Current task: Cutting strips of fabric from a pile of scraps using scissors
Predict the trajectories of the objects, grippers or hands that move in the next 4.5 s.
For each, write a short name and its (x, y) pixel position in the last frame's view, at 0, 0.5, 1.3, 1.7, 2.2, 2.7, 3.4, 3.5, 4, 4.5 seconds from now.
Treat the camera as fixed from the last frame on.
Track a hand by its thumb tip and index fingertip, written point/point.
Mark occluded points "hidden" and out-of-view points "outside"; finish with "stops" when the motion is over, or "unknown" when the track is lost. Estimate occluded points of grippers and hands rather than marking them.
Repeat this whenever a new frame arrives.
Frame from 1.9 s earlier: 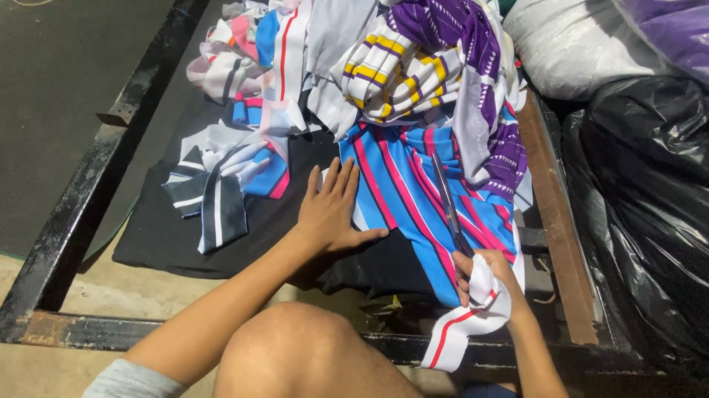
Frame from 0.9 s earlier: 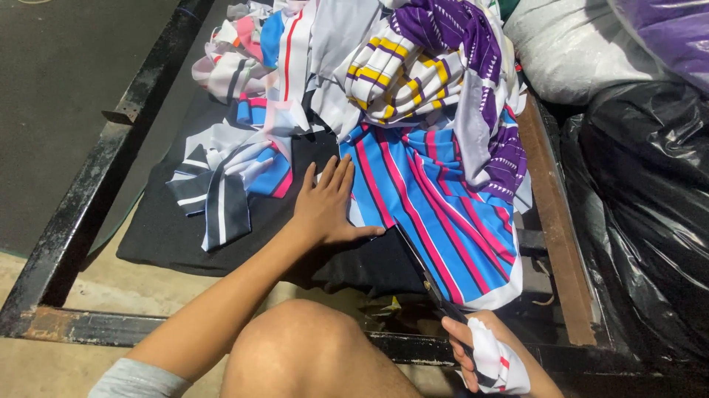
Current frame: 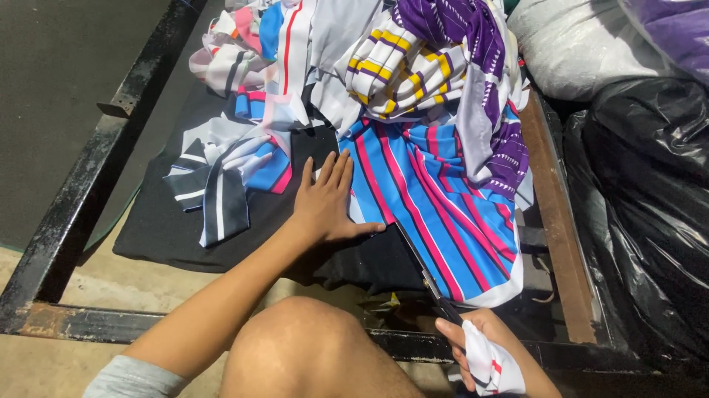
black scissors with a white and red cloth strip on the handle: (430, 285) (430, 286) (430, 283) (428, 283) (427, 282) (426, 278) (422, 274) stops
right hand: (434, 320)/(457, 337) (431, 323)/(457, 339) (434, 315)/(462, 352) (429, 317)/(461, 348) (432, 321)/(459, 339) (451, 312)/(447, 335) (439, 307)/(443, 318) (436, 305)/(449, 325) (424, 310)/(447, 327) (422, 305)/(445, 319)

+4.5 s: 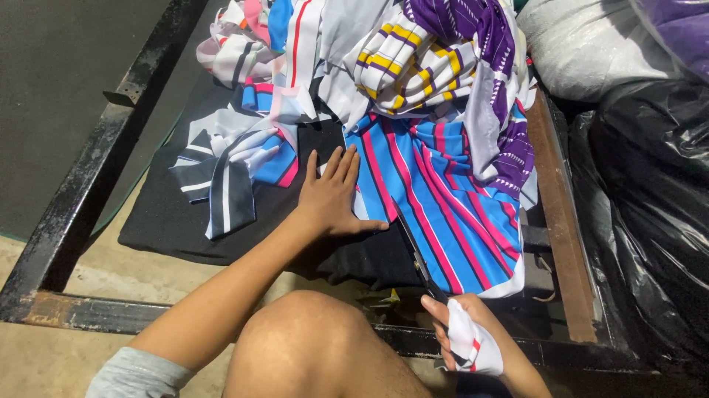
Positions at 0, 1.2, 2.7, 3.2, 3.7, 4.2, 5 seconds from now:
black scissors with a white and red cloth strip on the handle: (422, 269) (416, 254) (411, 247) (408, 243) (406, 239) (404, 235) (400, 226)
right hand: (427, 301)/(449, 316) (422, 294)/(451, 307) (420, 289)/(438, 308) (414, 278)/(427, 307) (416, 274)/(423, 298) (398, 261)/(425, 291) (394, 252)/(421, 281)

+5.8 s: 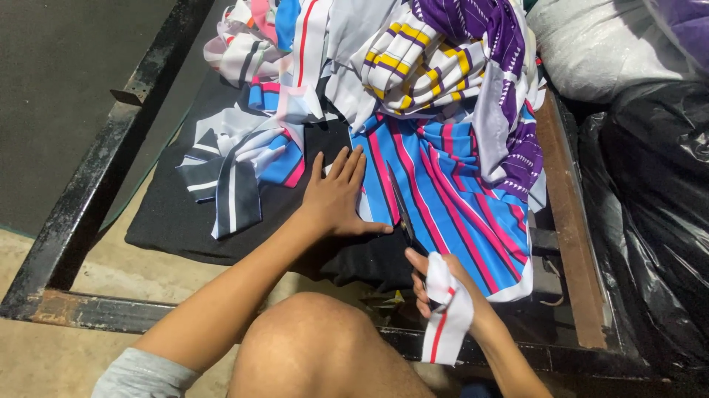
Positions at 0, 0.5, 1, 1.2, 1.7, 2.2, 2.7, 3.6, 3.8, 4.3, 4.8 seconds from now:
black scissors with a white and red cloth strip on the handle: (407, 224) (472, 241) (476, 209) (503, 219) (507, 227) (530, 226) (455, 283) (443, 270) (441, 268) (441, 271) (436, 273)
left hand: (390, 230)/(364, 159) (340, 165)/(350, 158) (365, 197)/(373, 185) (376, 209)/(386, 196) (409, 224)/(389, 162) (400, 218)/(369, 152) (397, 221)/(365, 152) stops
right hand: (410, 255)/(419, 287) (478, 280)/(474, 311) (466, 235)/(464, 261) (492, 248)/(491, 276) (494, 263)/(496, 279) (495, 270)/(500, 275) (468, 323)/(493, 340) (456, 314)/(476, 318) (462, 310)/(475, 321) (464, 305)/(484, 326) (441, 313)/(472, 328)

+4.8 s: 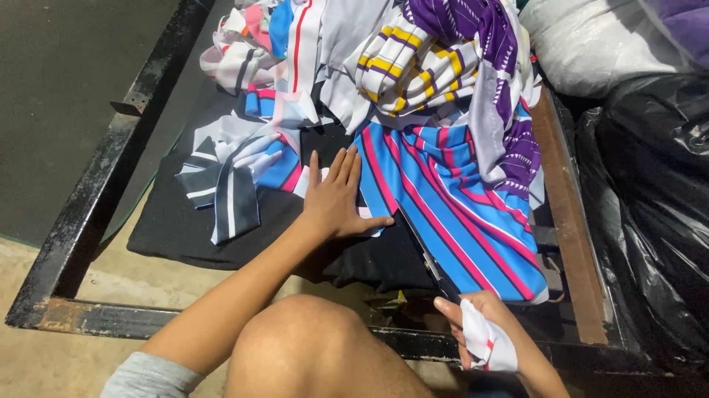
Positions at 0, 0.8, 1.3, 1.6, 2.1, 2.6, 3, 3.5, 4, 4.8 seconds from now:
right hand: (439, 310)/(470, 324) (443, 311)/(468, 328) (440, 306)/(473, 322) (436, 301)/(469, 320) (437, 299)/(473, 326) (461, 299)/(462, 320) (452, 292)/(454, 320) (448, 295)/(463, 320) (450, 291)/(453, 320) (450, 309)/(468, 325)

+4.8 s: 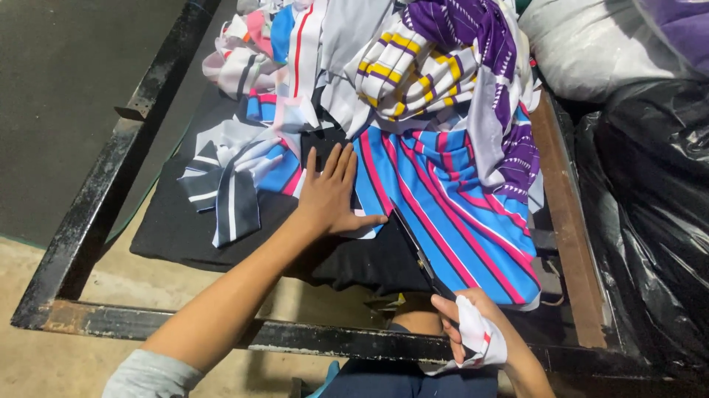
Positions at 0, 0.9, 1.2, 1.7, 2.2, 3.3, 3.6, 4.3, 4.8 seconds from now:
black scissors with a white and red cloth strip on the handle: (427, 269) (425, 267) (424, 268) (424, 266) (420, 260) (414, 258) (412, 255) (412, 254) (409, 250)
right hand: (447, 310)/(465, 326) (428, 311)/(456, 326) (422, 302)/(456, 330) (451, 304)/(458, 325) (425, 303)/(453, 319) (417, 288)/(451, 317) (417, 287)/(450, 306) (414, 289)/(453, 313) (407, 285)/(437, 311)

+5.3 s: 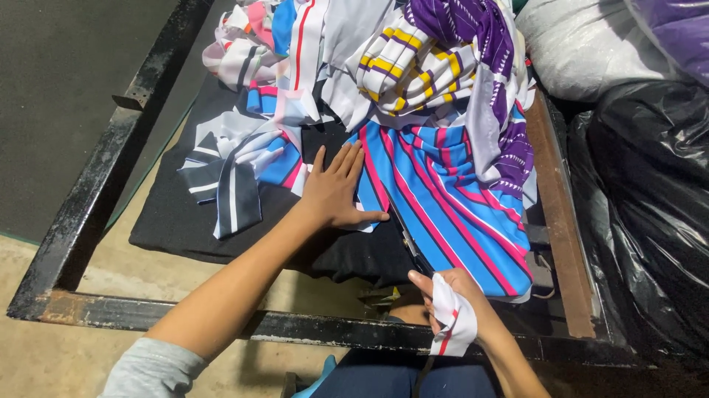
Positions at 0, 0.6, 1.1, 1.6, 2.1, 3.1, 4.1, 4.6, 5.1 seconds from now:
black scissors with a white and red cloth strip on the handle: (410, 244) (454, 249) (457, 199) (485, 215) (485, 216) (497, 222) (477, 254) (429, 114) (494, 136)
left hand: (388, 219)/(364, 149) (383, 221)/(365, 148) (385, 221)/(371, 154) (402, 208)/(389, 167) (379, 202)/(380, 196) (397, 218)/(382, 162) (405, 227)/(371, 155) (400, 232)/(374, 157) (405, 229)/(382, 153)
right hand: (421, 288)/(441, 299) (453, 292)/(465, 314) (448, 231)/(455, 253) (478, 251)/(484, 276) (477, 249)/(482, 275) (487, 250)/(495, 282) (483, 297)/(501, 314) (409, 149)/(405, 157) (459, 169)/(446, 158)

